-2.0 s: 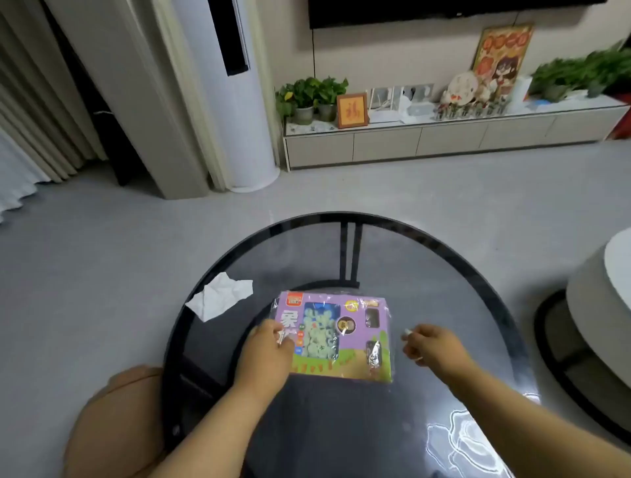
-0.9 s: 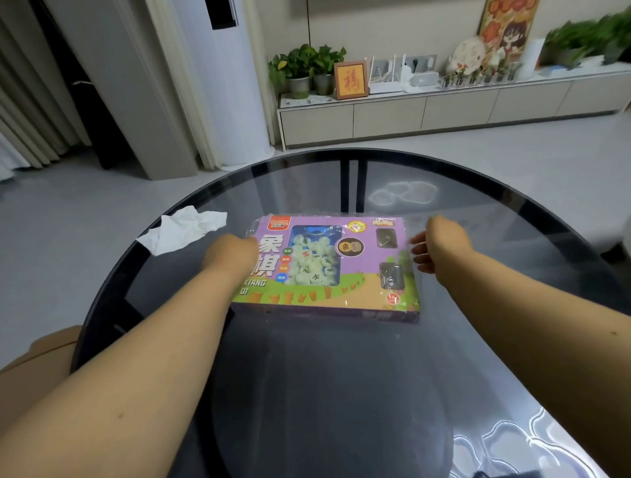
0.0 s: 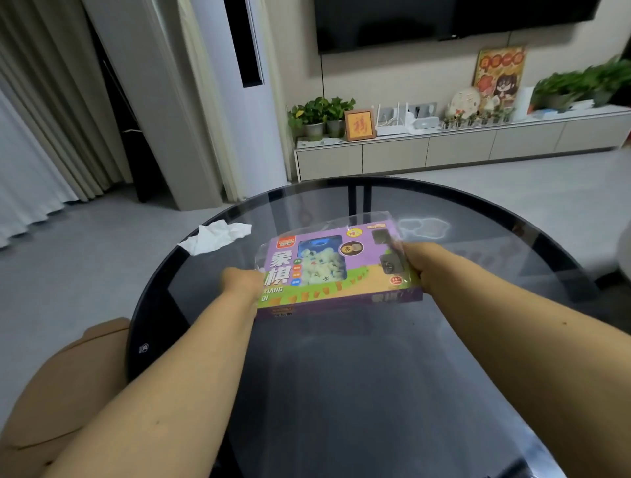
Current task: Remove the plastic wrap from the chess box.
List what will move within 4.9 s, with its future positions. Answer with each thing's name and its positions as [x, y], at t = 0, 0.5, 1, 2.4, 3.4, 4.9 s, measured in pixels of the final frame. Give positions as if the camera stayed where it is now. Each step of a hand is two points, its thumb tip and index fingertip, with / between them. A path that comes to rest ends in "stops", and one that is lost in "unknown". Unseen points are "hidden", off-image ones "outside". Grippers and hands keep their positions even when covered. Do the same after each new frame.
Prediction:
purple chess box: [335, 268] [337, 279] [354, 266] [351, 271] [351, 271] [338, 275]
clear plastic wrap: [333, 265] [328, 285] [297, 290] [193, 240] [198, 232] [181, 258]
blue chess piece case with clear lid: [321, 260] [324, 269] [340, 255] [340, 260] [340, 260] [321, 266]
left hand: [266, 273]/[260, 281] [266, 290]/[271, 301] [237, 289]/[228, 313] [156, 186]/[153, 176] [177, 252]/[174, 230] [270, 273]/[275, 270]
right hand: [381, 244]/[386, 259] [392, 263]/[397, 272] [409, 257]/[413, 266] [383, 236]/[393, 256] [244, 239]/[257, 215] [399, 266]/[401, 274]

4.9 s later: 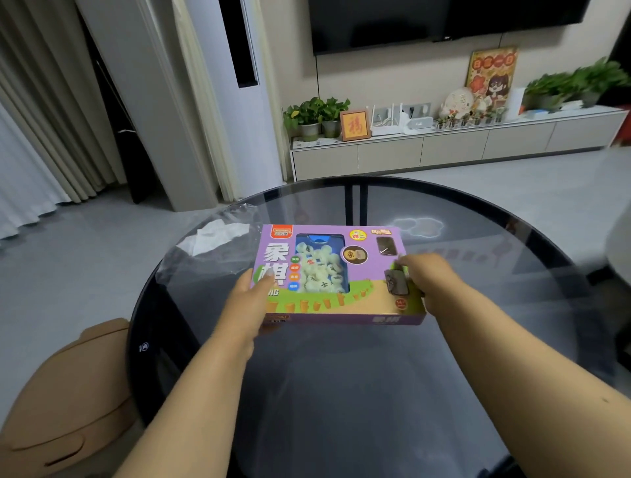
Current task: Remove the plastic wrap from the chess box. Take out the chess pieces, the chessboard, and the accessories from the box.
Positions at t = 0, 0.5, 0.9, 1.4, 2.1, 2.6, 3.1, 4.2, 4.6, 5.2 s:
purple chess box: [337, 272] [323, 273] [319, 272] [310, 263] [271, 261] [312, 244] [335, 233] [343, 229] [337, 227] [340, 213]
clear plastic insert tray: hidden hidden hidden hidden [377, 278] [359, 323] [362, 308] [354, 319] [359, 315] [359, 289]
blue chess piece case with clear lid: [320, 263] [301, 265] [296, 263] [295, 251] [264, 246] [305, 226] [333, 218] [346, 285] [349, 284] [352, 264]
metal wire puzzle: [396, 282] [378, 279] [372, 274] [371, 269] [378, 261] [388, 308] [374, 303] [365, 339] [375, 333] [375, 303]
metal wire puzzle: hidden hidden hidden hidden [374, 283] [344, 325] [327, 315] [314, 336] [323, 332] [325, 307]
folded white chessboard sheet: hidden hidden hidden hidden hidden hidden hidden [344, 300] [351, 297] [352, 277]
left hand: [271, 271]/[275, 267] [242, 285]/[246, 273] [238, 281]/[241, 273] [240, 276]/[245, 272] [261, 265]/[259, 263] [265, 228]/[277, 236] [324, 316]/[326, 294] [316, 325]/[322, 308] [325, 316]/[329, 303] [316, 278]/[331, 281]
right hand: [397, 263]/[399, 270] [377, 256]/[393, 263] [375, 256]/[386, 263] [376, 259]/[380, 258] [384, 237]/[384, 255] [386, 230]/[383, 260] [384, 253]/[379, 258] [382, 246]/[388, 253] [350, 257]/[350, 243] [351, 232]/[355, 236]

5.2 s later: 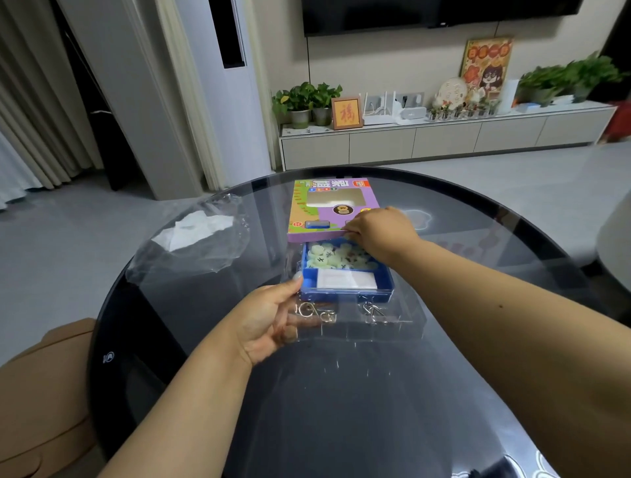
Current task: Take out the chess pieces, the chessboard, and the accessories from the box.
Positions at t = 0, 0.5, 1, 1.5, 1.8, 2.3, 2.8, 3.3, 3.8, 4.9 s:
purple chess box: [332, 207] [378, 191] [388, 187] [394, 188] stops
clear plastic insert tray: [353, 293] [341, 300] [331, 278] [332, 279] [331, 280] [332, 282] [333, 280] [334, 278] [326, 270] [335, 278]
blue chess piece case with clear lid: [345, 264] [340, 276] [323, 259] [323, 258] [321, 258] [324, 260] [325, 259] [326, 257] [320, 255] [326, 258]
metal wire puzzle: [373, 312] [357, 340] [351, 308] [361, 303] [360, 303] [361, 265] [410, 237] [423, 224] [430, 225] [430, 225]
metal wire puzzle: [315, 312] [295, 330] [297, 313] [314, 314] [314, 314] [313, 315] [313, 315] [314, 313] [305, 314] [415, 246]
folded white chessboard sheet: [346, 279] [336, 300] [325, 280] [331, 279] [327, 279] [331, 280] [332, 279] [332, 279] [312, 277] [333, 279]
left hand: [306, 281]/[322, 283] [290, 293]/[311, 297] [285, 280]/[306, 281] [279, 275]/[297, 291] [279, 279]/[292, 290] [280, 280]/[292, 287] [281, 283]/[294, 288] [281, 283]/[294, 288] [278, 282]/[298, 288] [279, 282]/[291, 288]
right hand: [344, 228]/[348, 232] [403, 218]/[399, 216] [411, 209]/[400, 194] [344, 222]/[359, 241] [339, 281]/[366, 287] [365, 263]/[363, 264] [406, 254]/[408, 244] [416, 237]/[421, 226] [293, 326]/[311, 318] [412, 246]/[414, 246]

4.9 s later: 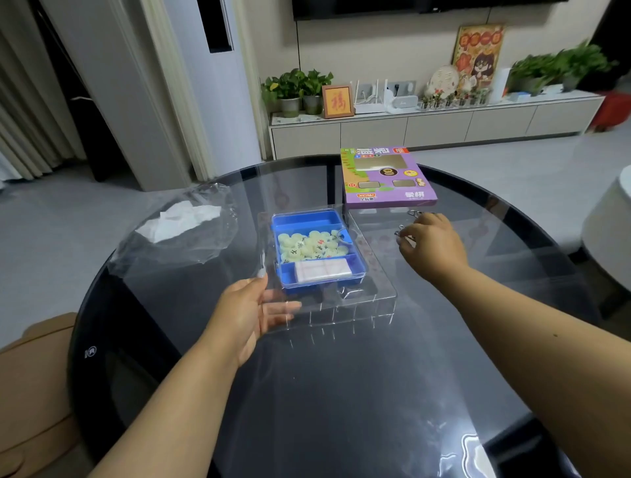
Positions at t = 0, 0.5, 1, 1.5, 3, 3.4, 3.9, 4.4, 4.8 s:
blue chess piece case with clear lid: [315, 247] [317, 247] [316, 247] [316, 248] [310, 220] [261, 230] [261, 235] [276, 239] [279, 239]
metal wire puzzle: [405, 235] [404, 212] stops
small white instruction slip: hidden hidden hidden hidden [326, 256] [326, 256] [315, 245] [307, 272] [372, 195]
folded white chessboard sheet: [322, 269] [322, 269] [322, 269] [322, 269] [320, 239] [268, 246] [266, 250] [281, 257] [283, 258]
left hand: [268, 273]/[280, 278] [267, 272]/[282, 277] [267, 271]/[282, 277] [267, 271]/[283, 275] [240, 244]/[244, 283] [228, 243]/[244, 241] [226, 247]/[241, 246] [241, 252]/[256, 249] [243, 253]/[258, 250]
right hand: [403, 235]/[405, 235] [398, 229]/[410, 224] [399, 219]/[406, 212] [355, 203]/[358, 234] [339, 194]/[347, 209] [342, 187]/[337, 211] [305, 259]/[336, 233] [307, 264]/[325, 235] [385, 173]/[378, 174]

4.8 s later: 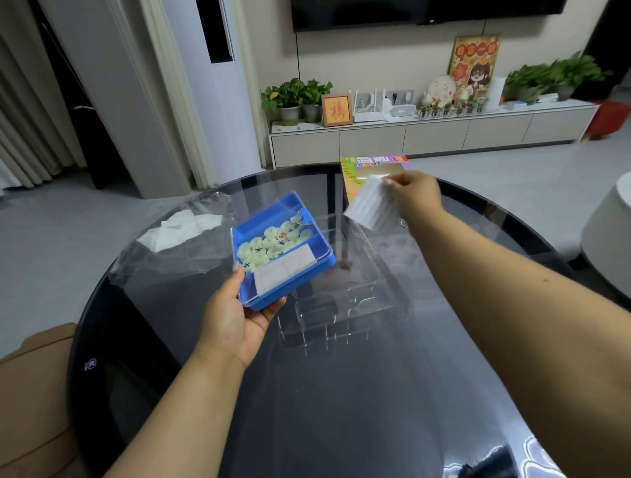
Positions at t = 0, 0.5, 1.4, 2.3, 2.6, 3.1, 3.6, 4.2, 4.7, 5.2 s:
clear plastic insert tray: [340, 286] [340, 286] [340, 286] [311, 222] [303, 203] [297, 198] [307, 193] [303, 196] stops
blue chess piece case with clear lid: [281, 249] [282, 249] [281, 251] [270, 245] [271, 245] [265, 245] [273, 248] [278, 250] [295, 254] [302, 264]
small white instruction slip: [374, 205] [397, 250] [379, 229] stops
folded white chessboard sheet: [285, 268] [287, 269] [284, 273] [275, 269] [276, 267] [272, 265] [279, 269] [289, 275] [305, 282] [309, 293]
left hand: [245, 264]/[261, 260] [247, 264]/[262, 259] [244, 264]/[259, 259] [232, 262]/[248, 257] [232, 260]/[248, 257] [231, 254]/[245, 254] [237, 258]/[251, 256] [247, 260]/[262, 255] [260, 262]/[278, 259] [269, 265]/[289, 264]
right hand: [386, 183]/[380, 183] [412, 228]/[403, 229] [400, 235]/[384, 232] [320, 257]/[314, 239] [303, 257]/[301, 222] [310, 247]/[303, 213] [323, 227]/[316, 202] [320, 225]/[315, 224] [320, 228]/[326, 244] [343, 262]/[344, 260]

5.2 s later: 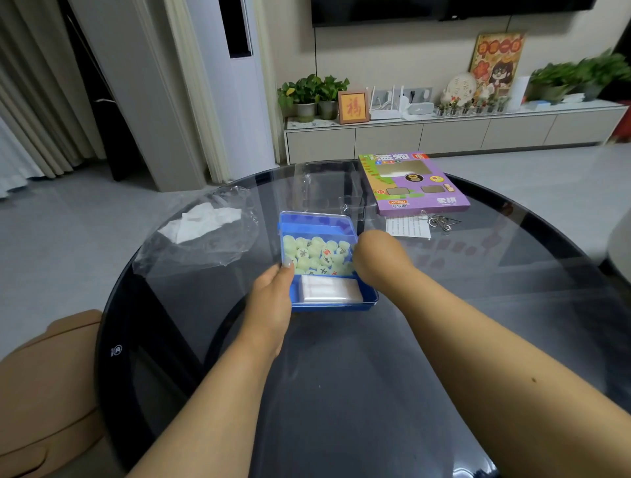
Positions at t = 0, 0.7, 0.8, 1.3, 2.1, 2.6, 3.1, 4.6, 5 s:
blue chess piece case with clear lid: [323, 260] [322, 251] [323, 251] [321, 248] [332, 251] [334, 252] [321, 239] [220, 234] [215, 239]
folded white chessboard sheet: [330, 289] [330, 283] [331, 283] [330, 280] [336, 280] [331, 255] [319, 243] [313, 243] [328, 251]
left hand: [292, 259]/[311, 259] [288, 253]/[304, 249] [289, 254]/[304, 249] [287, 257]/[303, 252] [348, 295]/[312, 238] [273, 248]/[287, 238] [254, 245]/[263, 239] [192, 238]/[202, 241] [307, 267]/[311, 244]
right hand: [364, 259]/[365, 257] [350, 231]/[357, 249] [352, 232]/[358, 250] [369, 229]/[368, 241] [374, 239]/[372, 249] [381, 247]/[385, 252] [349, 229]/[347, 211] [335, 239]/[327, 252] [349, 240]/[356, 257]

